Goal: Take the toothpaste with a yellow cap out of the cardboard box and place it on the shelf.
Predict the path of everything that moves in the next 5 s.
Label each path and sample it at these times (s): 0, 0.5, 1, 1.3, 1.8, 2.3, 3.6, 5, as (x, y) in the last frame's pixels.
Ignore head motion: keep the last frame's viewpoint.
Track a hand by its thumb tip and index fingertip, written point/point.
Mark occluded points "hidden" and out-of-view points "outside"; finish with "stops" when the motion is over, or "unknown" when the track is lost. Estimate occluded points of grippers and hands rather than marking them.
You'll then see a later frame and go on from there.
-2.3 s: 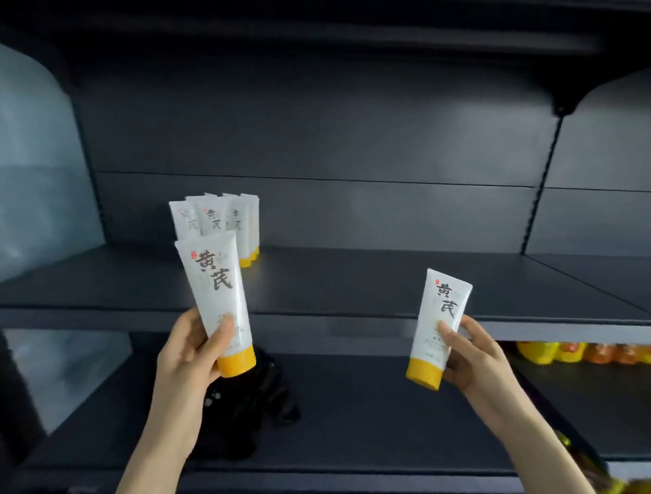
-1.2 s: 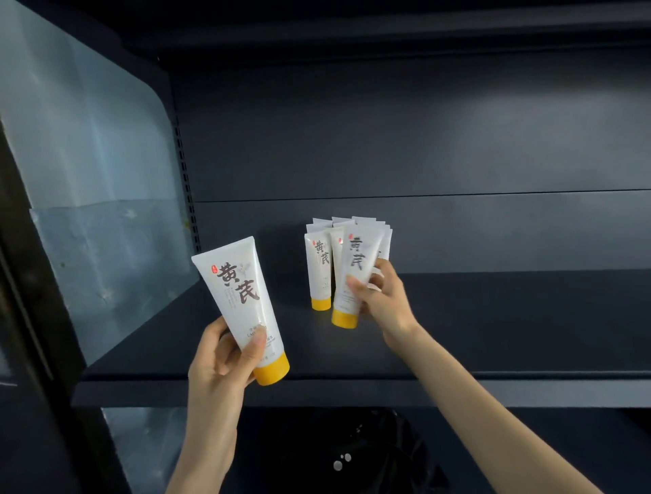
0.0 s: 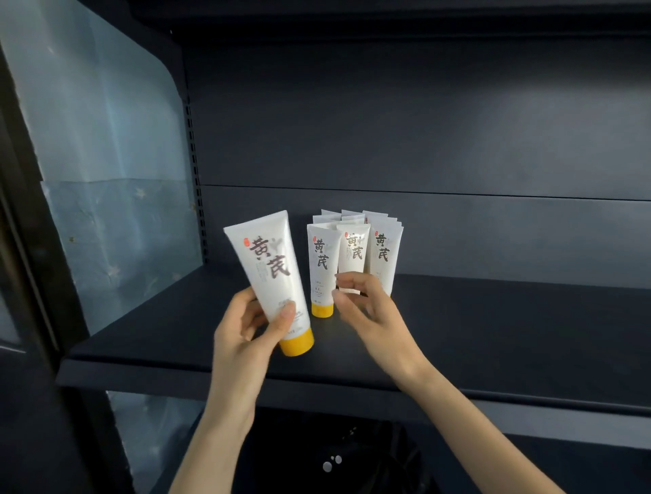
white tube with yellow cap: (275, 283) (333, 279) (366, 276) (371, 266) (358, 271) (354, 272) (445, 304) hidden
left hand: (293, 311)/(281, 285) (351, 314)/(333, 285) (317, 327)/(304, 281) (284, 336)/(262, 290) (279, 346)/(259, 297) (273, 347)/(256, 296) outside/(561, 414) outside
right hand: (334, 293)/(333, 277) (337, 326)/(341, 293) (348, 316)/(358, 289) (360, 290)/(374, 270) (346, 294)/(363, 278) (346, 293)/(363, 278) outside outside

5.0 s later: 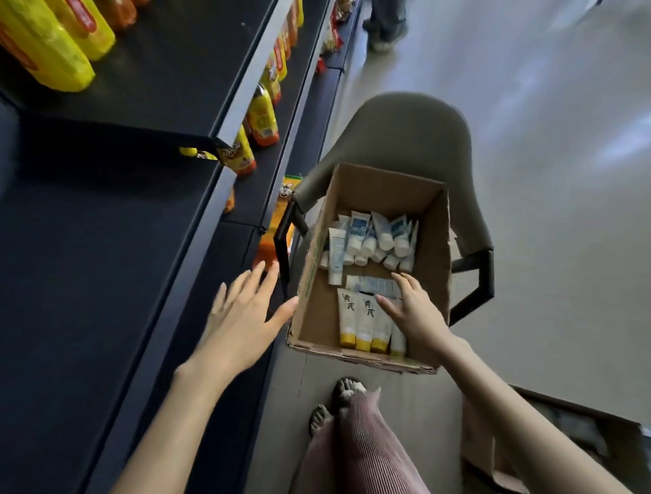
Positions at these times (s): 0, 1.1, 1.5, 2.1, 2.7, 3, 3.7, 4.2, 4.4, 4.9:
white tube with yellow cap and reddish lettering: (348, 317) (337, 307) (336, 293) (323, 263) (293, 266) (291, 268) (235, 277) (67, 309) hidden hidden
white tube with yellow cap: (366, 321) (366, 321) (366, 321) (366, 319) (365, 317) (356, 320) (342, 306) (304, 221) (212, 184) hidden
left hand: (293, 295)/(273, 254) (301, 300)/(284, 270) (307, 288)/(288, 257) (330, 274)/(323, 263) (299, 271)/(293, 264) (295, 274)/(290, 266) (243, 285)/(236, 274) (107, 320)/(94, 288) outside unknown
right hand: (375, 294)/(393, 270) (321, 316)/(339, 319) (327, 309)/(333, 308) (318, 297)/(326, 273) (355, 326)/(370, 312) (347, 329)/(363, 317) (343, 318)/(349, 306) (295, 249)/(288, 221) (208, 239)/(185, 180) unknown

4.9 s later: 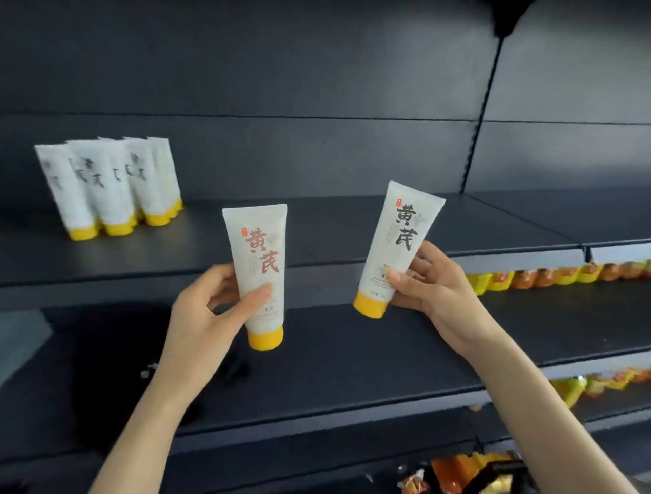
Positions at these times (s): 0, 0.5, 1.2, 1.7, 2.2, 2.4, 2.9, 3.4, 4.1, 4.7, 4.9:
white tube with yellow cap and reddish lettering: (260, 275) (11, 238) outside outside outside outside outside outside (34, 201) (25, 200) (25, 200)
white tube with yellow cap: (398, 250) (222, 191) (140, 177) (139, 190) (137, 188) (136, 188) stops
left hand: (268, 293)/(264, 271) (31, 251)/(14, 228) outside outside outside outside outside outside outside outside outside
right hand: (388, 275)/(384, 246) (218, 216)/(222, 194) (140, 193)/(152, 179) (143, 203)/(159, 192) (146, 203)/(155, 193) (144, 202)/(153, 192) outside outside (25, 224)/(54, 204) (54, 234)/(90, 205) (127, 273)/(159, 232)

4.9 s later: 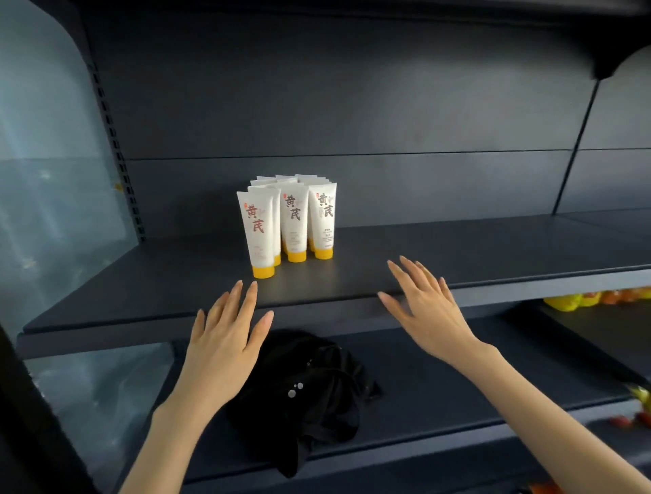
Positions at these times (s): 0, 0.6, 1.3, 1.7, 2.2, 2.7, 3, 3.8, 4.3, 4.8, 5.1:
left hand: (266, 314)/(250, 276) (457, 371)/(410, 317) (616, 401)/(587, 360) outside outside outside outside outside outside outside outside
right hand: (382, 293)/(391, 257) (626, 388)/(628, 341) outside outside outside outside outside outside outside outside outside

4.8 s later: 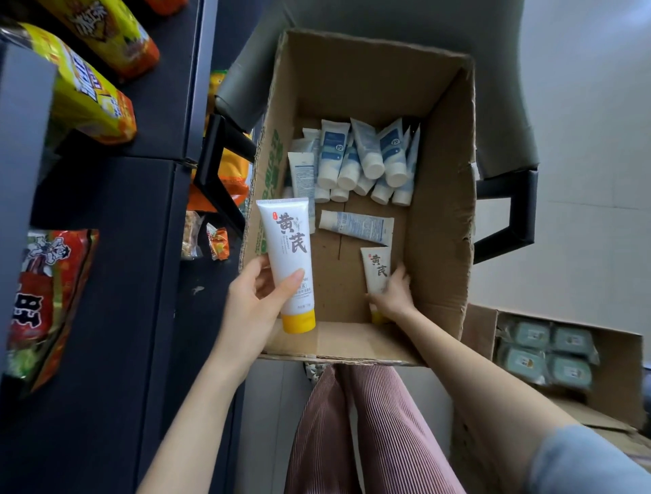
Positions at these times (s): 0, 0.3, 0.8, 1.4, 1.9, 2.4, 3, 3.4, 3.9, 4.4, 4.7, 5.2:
white tube with yellow cap: (290, 265) (281, 275) (221, 314) hidden hidden hidden hidden hidden hidden hidden hidden hidden
white tube with yellow cap: (376, 279) (369, 281) (336, 257) (128, 307) hidden hidden hidden hidden hidden hidden hidden hidden
left hand: (300, 273)/(292, 253) (288, 286)/(286, 261) (235, 336)/(241, 295) unknown
right hand: (365, 296)/(398, 264) (360, 303)/(382, 280) (320, 281)/(338, 257) (87, 397)/(129, 251) unknown

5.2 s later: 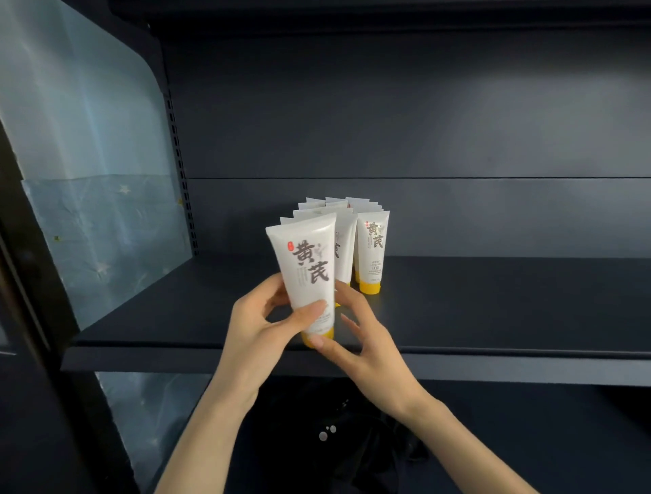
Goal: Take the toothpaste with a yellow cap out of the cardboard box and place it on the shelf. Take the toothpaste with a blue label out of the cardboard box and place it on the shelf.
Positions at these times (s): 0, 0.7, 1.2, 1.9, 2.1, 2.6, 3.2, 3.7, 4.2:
white tube with yellow cap: (309, 277) (373, 259) (375, 261) (377, 264) (377, 264) hidden hidden hidden hidden
left hand: (330, 306)/(320, 274) (310, 317)/(287, 271) (271, 348)/(253, 293) (365, 387)/(340, 325) (455, 440)/(423, 366) outside outside outside outside
right hand: (311, 334)/(323, 279) (356, 296)/(371, 275) (361, 289)/(384, 273) (467, 340)/(491, 297) (611, 450)/(633, 384) outside outside outside outside

